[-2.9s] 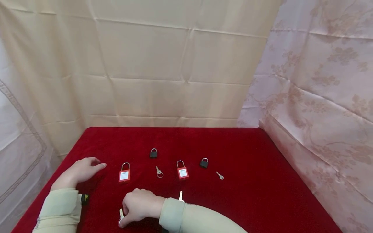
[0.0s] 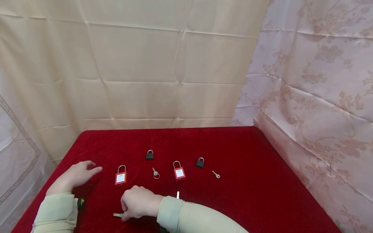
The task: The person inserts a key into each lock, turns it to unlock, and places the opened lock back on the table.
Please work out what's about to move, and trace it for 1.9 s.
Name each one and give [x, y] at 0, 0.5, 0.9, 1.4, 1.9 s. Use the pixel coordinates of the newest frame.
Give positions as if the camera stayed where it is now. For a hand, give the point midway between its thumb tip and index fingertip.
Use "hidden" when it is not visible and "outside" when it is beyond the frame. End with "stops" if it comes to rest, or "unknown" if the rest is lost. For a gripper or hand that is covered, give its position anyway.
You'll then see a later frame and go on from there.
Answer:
silver key with red ring: [120, 216] [120, 214] [129, 189] [159, 164] [179, 151]
right hand: [125, 217] [126, 217] [134, 196] [161, 170] [180, 157]

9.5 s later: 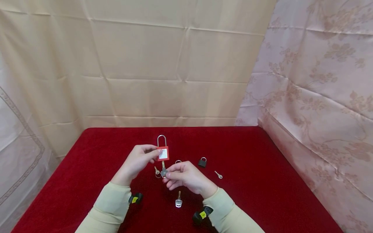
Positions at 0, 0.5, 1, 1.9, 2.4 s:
silver key with red ring: [164, 170] [165, 169] [166, 168] [169, 165] [167, 161]
right hand: [166, 176] [167, 174] [167, 173] [170, 167] [174, 161]

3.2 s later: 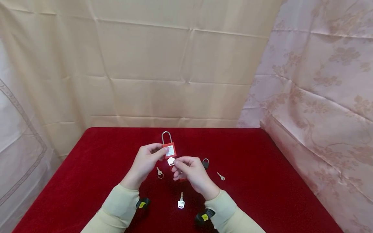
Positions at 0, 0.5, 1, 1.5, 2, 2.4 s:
right hand: [173, 164] [173, 163] [175, 162] [176, 163] [175, 162] [186, 152]

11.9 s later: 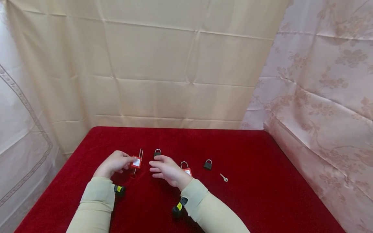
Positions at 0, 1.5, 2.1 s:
red padlock with white label: [136, 162] [129, 164] [129, 164]
silver key with red ring: [135, 172] [125, 173] [125, 173]
left hand: [135, 163] [129, 151] [144, 142]
right hand: [152, 160] [154, 158] [179, 145]

